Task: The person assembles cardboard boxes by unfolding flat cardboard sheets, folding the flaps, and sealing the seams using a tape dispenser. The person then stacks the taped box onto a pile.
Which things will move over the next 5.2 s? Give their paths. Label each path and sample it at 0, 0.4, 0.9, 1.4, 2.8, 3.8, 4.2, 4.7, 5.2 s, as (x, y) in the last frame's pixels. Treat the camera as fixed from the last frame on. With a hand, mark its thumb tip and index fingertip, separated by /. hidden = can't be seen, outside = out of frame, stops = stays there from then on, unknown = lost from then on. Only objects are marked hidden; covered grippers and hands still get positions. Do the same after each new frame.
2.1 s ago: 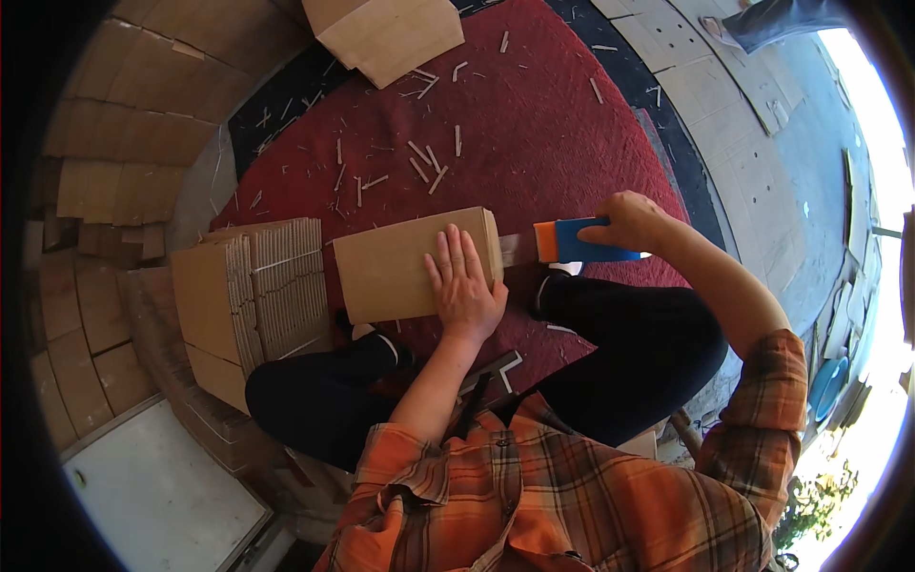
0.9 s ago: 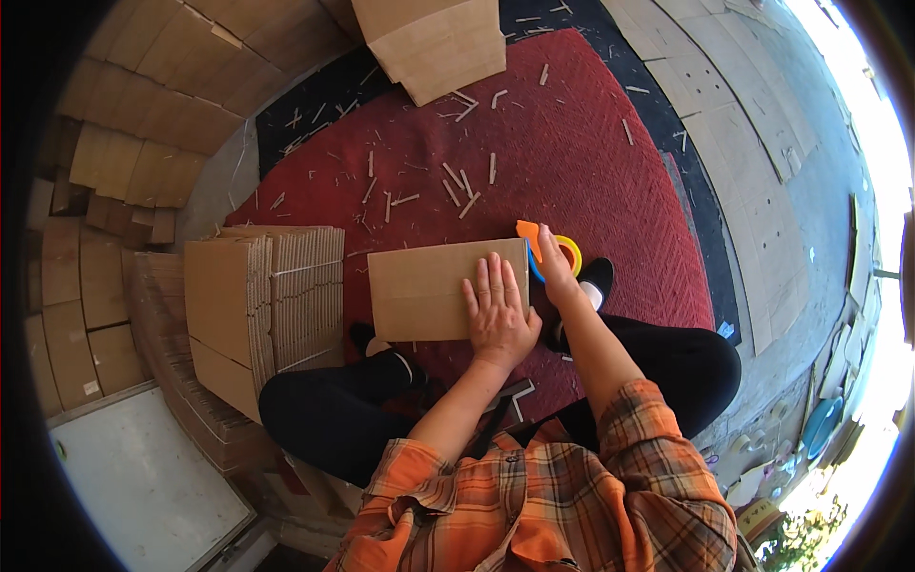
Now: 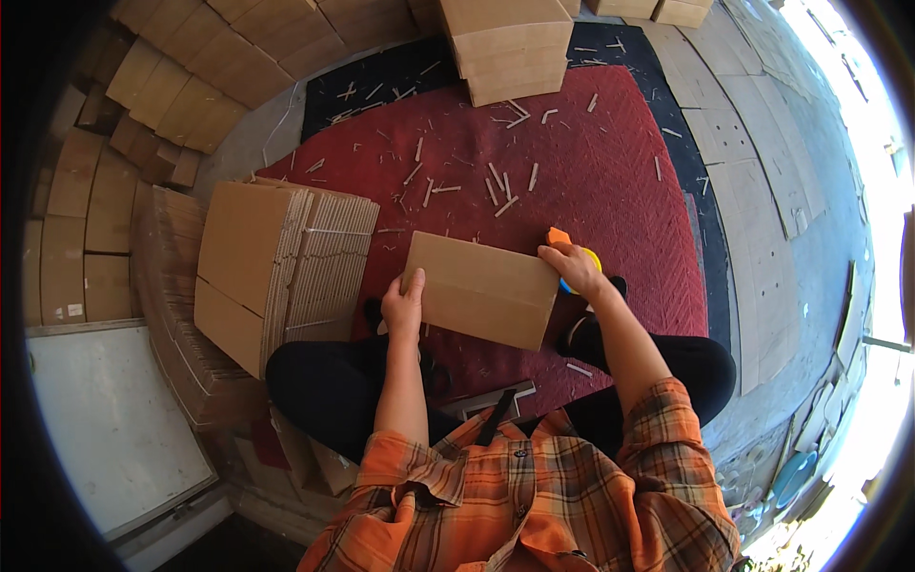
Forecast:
taped cardboard box: (480, 290) (487, 289) (484, 282) (470, 14) outside stops
short stack of assembled cardboard boxes: (510, 50) (510, 50) (510, 50) hidden (518, 41) (572, 31) stops
left hand: (422, 267)/(406, 266) (435, 268)/(422, 268) (430, 263)/(421, 265) (411, 94)/(387, 64) (486, 89)/(477, 71) (397, 165)/(390, 125) (285, 329)/(243, 320) (284, 330)/(249, 325) (271, 333)/(250, 320)
right hand: (544, 247)/(539, 247) (501, 258)/(505, 236) (524, 258)/(548, 248) (576, 34)/outside (567, 77)/(572, 54) (610, 196)/(604, 190) (574, 222)/(569, 216) (562, 264)/(556, 252) (553, 295)/(546, 277)

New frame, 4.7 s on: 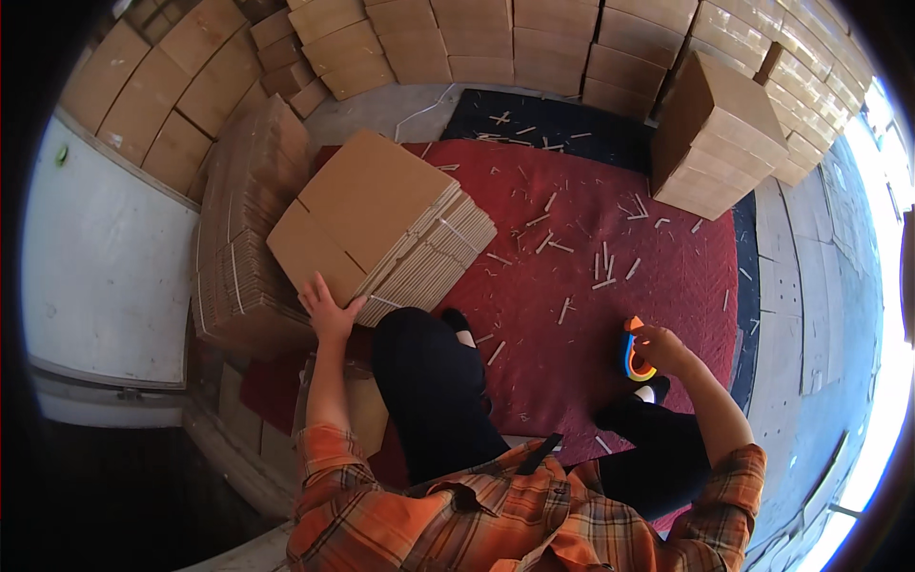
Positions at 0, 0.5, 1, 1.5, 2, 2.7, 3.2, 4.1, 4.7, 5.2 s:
cardboard box folded from a flat sheet: (359, 214) (352, 215) (342, 146) (590, 318) (582, 323) (580, 328) (578, 332) (570, 323) stops
left hand: (358, 300)/(324, 276) (347, 296)/(332, 273) (278, 252)/(278, 238) (552, 398)/(534, 400) (578, 313)/(558, 292) (572, 311)/(572, 281) (540, 350)/(540, 313) (576, 362)/(560, 361) (565, 365)/(563, 359) (553, 337)/(569, 297)
right hand: (636, 348)/(632, 337) (625, 369)/(622, 354) (634, 353)/(632, 331) (573, 337)/(593, 314) (580, 337)/(582, 327) (588, 367)/(601, 343) (622, 331)/(634, 313) (618, 332)/(630, 312) (594, 292)/(584, 268) (593, 326)/(591, 308)

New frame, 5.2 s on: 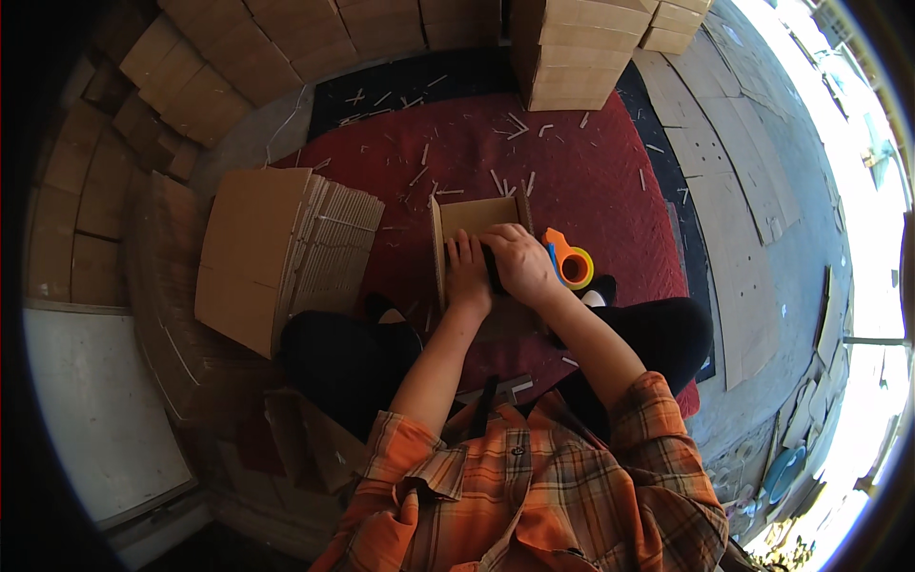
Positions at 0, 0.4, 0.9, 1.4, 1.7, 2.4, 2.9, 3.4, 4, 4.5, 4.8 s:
blue and orange tape dispenser: (568, 260) (568, 260) (568, 260) (568, 260) (568, 260) (568, 260) (571, 264) (547, 187) (482, 230) stops
left hand: (475, 277)/(474, 233) (488, 284)/(479, 235) (499, 293)/(497, 257) (495, 270)/(472, 235) (496, 275)/(480, 241) unknown
right hand: (501, 252)/(493, 235) (524, 240)/(525, 221) (502, 256)/(509, 226) (500, 255)/(505, 226) (505, 262)/(504, 235) (534, 249)/(537, 233) (553, 275)/(572, 271) (559, 187)/(568, 192) (488, 221)/(502, 219) (490, 224)/(508, 222) (492, 223)/(512, 223)

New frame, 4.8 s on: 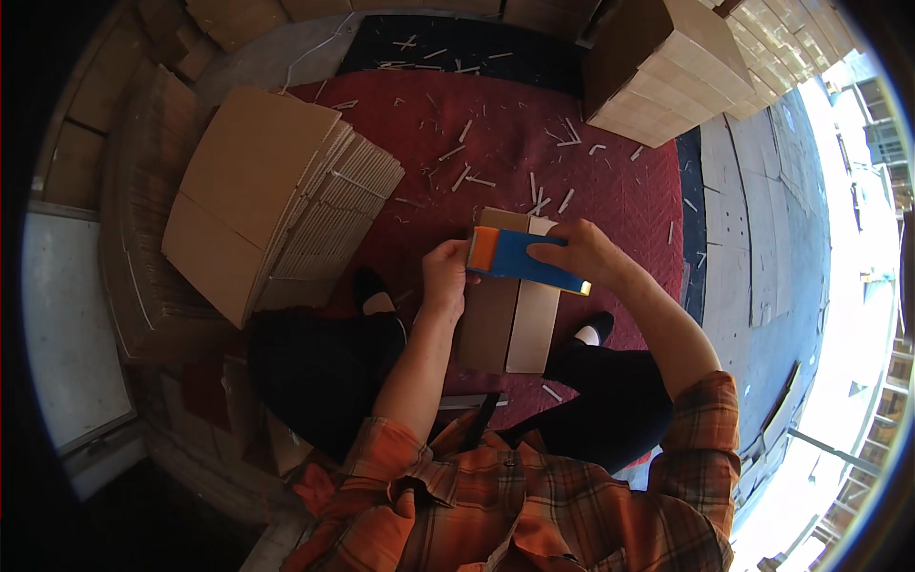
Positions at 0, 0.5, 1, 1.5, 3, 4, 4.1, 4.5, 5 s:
blue and orange tape dispenser: (526, 259) (532, 250) (530, 252) (541, 254) (550, 255) (609, 276) (605, 275) (571, 279) (630, 297)
left hand: (473, 240)/(476, 245) (448, 229)/(453, 234) (468, 245)/(464, 243) (489, 294)/(483, 274) (546, 329)/(527, 275) (540, 328)/(529, 279) (540, 328)/(529, 279) (541, 330)/(529, 281) (545, 316)/(525, 274)
right hand: (533, 251)/(549, 253) (534, 242)/(555, 241) (531, 246)/(556, 245) (532, 242)/(556, 245) (534, 244)/(552, 244) (609, 273)/(614, 268) (605, 271)/(610, 266) (555, 266)/(567, 255) (631, 293)/(642, 289)

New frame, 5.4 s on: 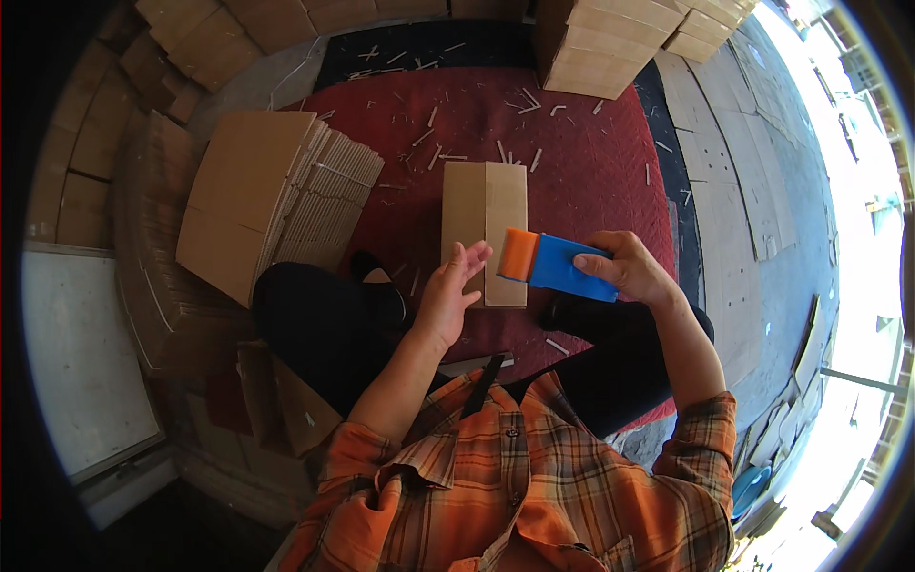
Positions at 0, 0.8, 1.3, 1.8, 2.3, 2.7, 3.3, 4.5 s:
blue and orange tape dispenser: (559, 266) (522, 273) (510, 267) (506, 265) (509, 264) (512, 264) (589, 274) (554, 233)
left hand: (454, 242)/(481, 246) (438, 249)/(449, 255) (421, 256)/(425, 258) (424, 266)/(435, 267) (487, 291)/(438, 240) (490, 292)/(436, 234) (482, 292)/(432, 236) (466, 236)/(431, 225)
right hand: (576, 262)/(579, 254) (530, 267)/(542, 262) (508, 261)/(528, 253) (499, 260)/(527, 255) (502, 258)/(527, 250) (506, 268)/(528, 254) (592, 273)/(600, 267) (539, 232)/(556, 230)

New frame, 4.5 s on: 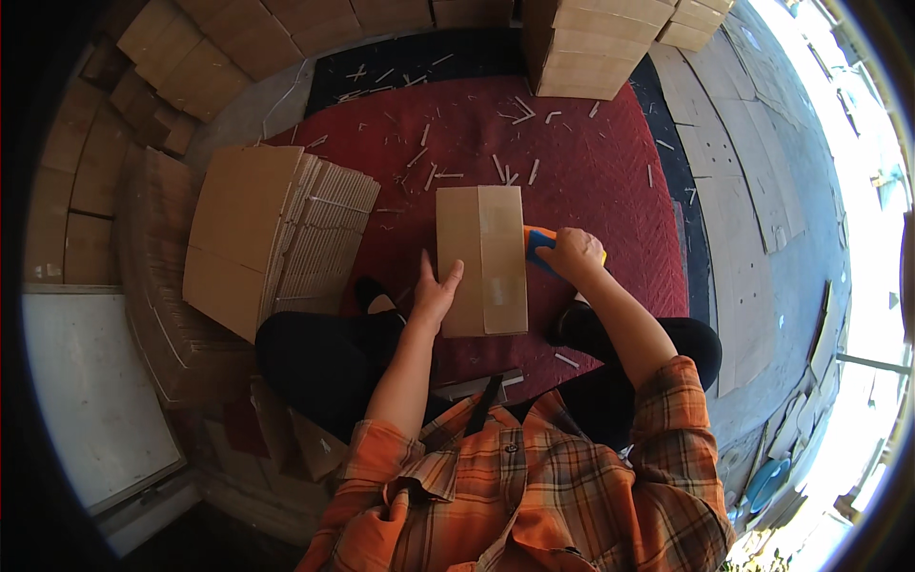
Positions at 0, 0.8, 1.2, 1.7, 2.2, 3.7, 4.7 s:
blue and orange tape dispenser: (558, 250) (516, 179) (547, 247) (539, 271) (523, 266) (481, 252) (500, 255)
left hand: (467, 262)/(433, 250) (504, 286)/(513, 298) (440, 244)/(475, 247) (457, 252)/(484, 256) (404, 245)/(407, 249) (419, 258)/(422, 259) (473, 284)/(438, 235)
right hand: (542, 251)/(559, 247) (510, 198)/(523, 184) (556, 248)/(567, 234) (553, 273)/(560, 264) (525, 265)/(544, 257) (469, 253)/(501, 243) (490, 252)/(518, 242)

